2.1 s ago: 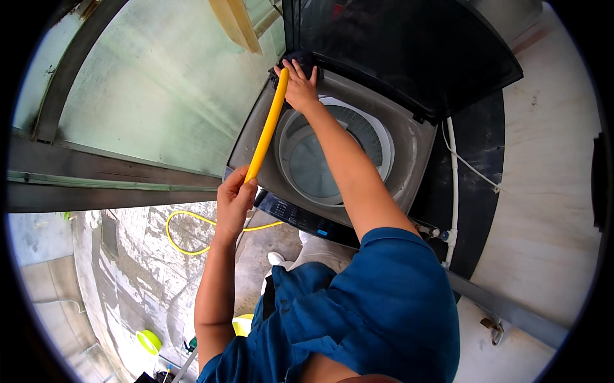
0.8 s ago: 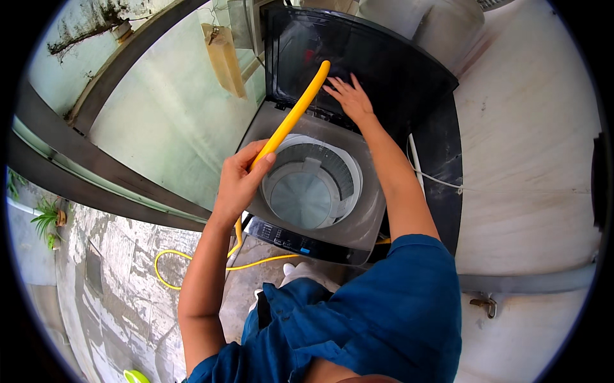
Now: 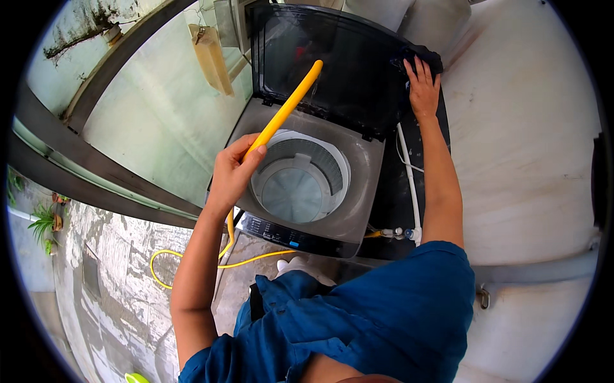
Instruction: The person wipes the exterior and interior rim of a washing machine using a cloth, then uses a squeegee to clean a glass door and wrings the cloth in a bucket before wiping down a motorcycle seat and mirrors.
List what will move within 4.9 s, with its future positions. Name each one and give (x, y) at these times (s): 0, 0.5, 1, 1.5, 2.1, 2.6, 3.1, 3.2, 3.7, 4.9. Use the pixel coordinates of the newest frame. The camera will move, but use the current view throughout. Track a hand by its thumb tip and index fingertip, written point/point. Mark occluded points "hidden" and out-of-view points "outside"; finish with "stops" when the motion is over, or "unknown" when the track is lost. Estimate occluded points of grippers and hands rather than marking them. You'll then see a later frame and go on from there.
yellow garden hose: (269, 132) (261, 125) (252, 100) (220, 166) (216, 202) (228, 231) (205, 261) (197, 271) (192, 294) (156, 333)
dark cleaning cloth: (418, 63) (299, 17) (382, 43) (319, 12) (365, 39) (415, 61) (418, 57) (417, 68) (406, 124) (240, 204)
black washing machine lid: (341, 67) (341, 67) (341, 67) (341, 67) (341, 67) (342, 97) (336, 104) (327, 106) (299, 120) (255, 211)
left hand: (262, 149)/(266, 145) (256, 143)/(260, 139) (248, 116)/(254, 112) (275, 57)/(279, 55) (239, 115)/(244, 116) (264, 173)/(266, 173) (215, 202)/(216, 202) (199, 214)/(202, 216) (188, 242)/(195, 244) (109, 295)/(113, 287)
right hand: (416, 80)/(407, 60) (320, 31)/(291, 21) (398, 50)/(380, 32) (325, 25)/(307, 15) (381, 43)/(369, 27) (419, 62)/(415, 48) (422, 62)/(425, 48) (416, 72)/(420, 57) (409, 131)/(414, 110) (251, 205)/(240, 191)

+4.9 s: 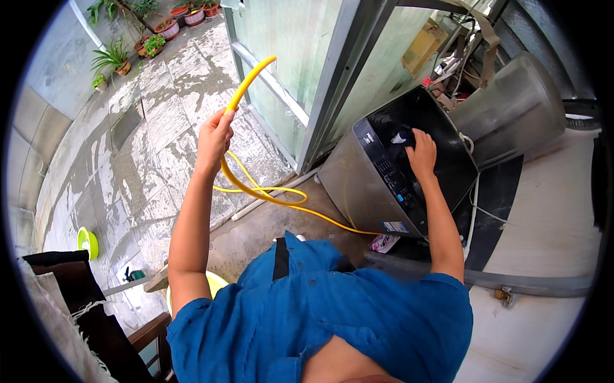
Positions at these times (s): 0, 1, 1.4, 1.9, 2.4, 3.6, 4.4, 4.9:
yellow garden hose: (240, 185) (158, 128) (179, 106) (184, 85) (170, 74) (176, 43) (161, 52) (151, 73)
dark cleaning cloth: (403, 139) (288, 86) (290, 101) (276, 98) (215, 29) (231, 34) (158, 81) (134, 135)
black washing machine lid: (432, 144) (392, 138) stops
metal-framed translucent green door: (283, 67) (283, 67) (294, 52) (301, 48) (248, 6) (239, 15) (160, 51) (146, 91)
left hand: (231, 112)/(239, 111) (122, 58)/(119, 54) (157, 70)/(155, 69) (174, 56)/(174, 55) (171, 43)/(172, 42) (193, 21)/(196, 23) (176, 41)/(183, 43) (160, 60)/(168, 59)
right hand: (409, 145)/(413, 131) (294, 74)/(292, 71) (298, 91)/(299, 89) (282, 90)/(285, 90) (222, 23)/(221, 21) (235, 21)/(242, 19) (160, 80)/(162, 77) (132, 138)/(138, 132)

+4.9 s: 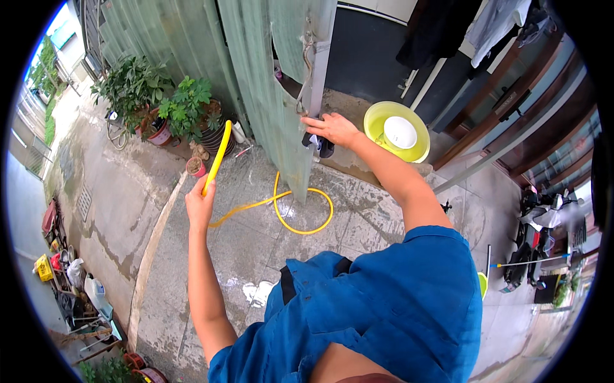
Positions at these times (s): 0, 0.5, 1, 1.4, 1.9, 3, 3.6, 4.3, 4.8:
yellow garden hose: (235, 211) (266, 194) (287, 156) (324, 143) (337, 148) (331, 143) (350, 121) (344, 114) (346, 111)
dark cleaning cloth: (319, 144) (360, 112) (366, 71) (375, 66) (387, 62) outside outside outside outside
metal-framed translucent green door: (273, 81) (308, 18) outside (314, 3) (320, 2) (247, 5) outside outside outside
bunch of clothes and towels on hangers: (451, 34) (451, 34) (451, 34) (451, 34) (451, 34) outside (476, 1) outside outside
left hand: (213, 183)/(208, 177) (249, 134)/(243, 132) (273, 99)/(268, 96) (300, 84)/(294, 71) (326, 86)/(325, 75) (286, 113)/(284, 119) (321, 93)/(319, 104) (325, 93)/(323, 101) (329, 93)/(328, 102)
right hand: (323, 132)/(313, 130) (364, 100)/(349, 92) (372, 68)/(374, 58) (379, 56)/(373, 40) (386, 39)/(379, 29) outside outside unknown

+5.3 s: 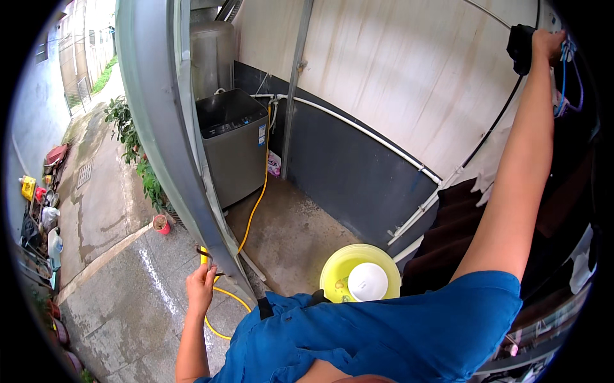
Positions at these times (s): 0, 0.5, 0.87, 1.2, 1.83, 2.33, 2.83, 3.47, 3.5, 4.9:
yellow garden hose: (223, 291) (217, 273) (228, 266) (208, 275) (187, 285) (176, 257) (195, 254) (216, 253) (217, 254) outside
dark cleaning cloth: (520, 48) (418, 88) (377, 163) (357, 153) (315, 156) (318, 145) (306, 127) (273, 123) (272, 125) (212, 361)
metal-framed translucent green door: (178, 144) (274, 152) (276, 176) (285, 177) (272, 152) (273, 128) (260, 122) (243, 124) (242, 126) hidden
bunch of clothes and towels on hangers: (542, 211) (474, 290) stops
left hand: (212, 268)/(211, 269) (292, 235)/(289, 232) (234, 225)/(232, 210) (197, 239)/(187, 226) (166, 257)/(160, 253) (164, 242)/(158, 241) (171, 244)/(165, 245) (185, 253)/(180, 258) (186, 254)/(181, 259) outside

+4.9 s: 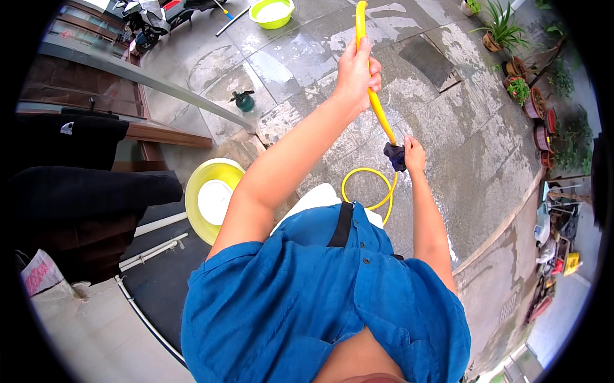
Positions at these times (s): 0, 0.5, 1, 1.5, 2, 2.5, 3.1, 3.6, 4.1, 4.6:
yellow garden hose: (386, 126) (330, 63) (282, 25) (257, 34) (253, 29) (222, 18) (206, 17) (189, 12) (177, 12) (174, 13)
dark cleaning cloth: (394, 156) (390, 145) (430, 107) (416, 64) (354, 21) (300, 9) (285, 2) (278, 11) stops
left hand: (366, 39)/(373, 40) (299, 3)/(303, 7) outside (220, 3)/(216, 5) (219, 9)/(215, 12) (195, 6)/(194, 9) (188, 13)/(188, 17) (174, 9)/(175, 11) (165, 9)/(166, 11) (175, 12)/(176, 15)
right hand: (404, 139)/(407, 135) (397, 112)/(398, 109) (431, 73)/(433, 70) (410, 23)/(411, 21) outside outside outside outside outside outside

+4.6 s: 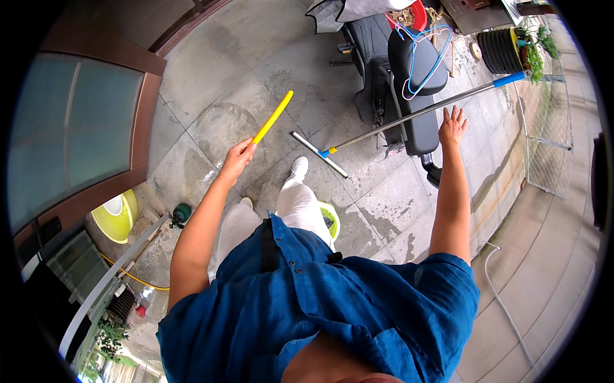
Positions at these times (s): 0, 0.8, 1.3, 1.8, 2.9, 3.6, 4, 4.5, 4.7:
yellow garden hose: (261, 134) (202, 204) (192, 210) (203, 173) (211, 155) (204, 144) (207, 143) (206, 141) (202, 141)
long-handled floor squeegee: (417, 113) (409, 110) (292, 112) (271, 129) (262, 99) (325, 151) (271, 64) (295, 129) (275, 109)
left hand: (255, 145)/(258, 140) (234, 120)/(238, 121) (206, 130)/(212, 131) (185, 136)/(190, 137) (216, 107)/(219, 106) (211, 92)/(213, 89) (208, 100)/(212, 98) (205, 100)/(209, 99) (195, 102)/(200, 102)
right hand: (447, 120)/(446, 108) (449, 103)/(450, 96) (321, 110)/(318, 103) (289, 129)/(269, 121) (274, 120)/(268, 105) (362, 223)/(360, 209) (274, 86)/(278, 78) (334, 194)/(332, 176) (318, 165)/(313, 148)

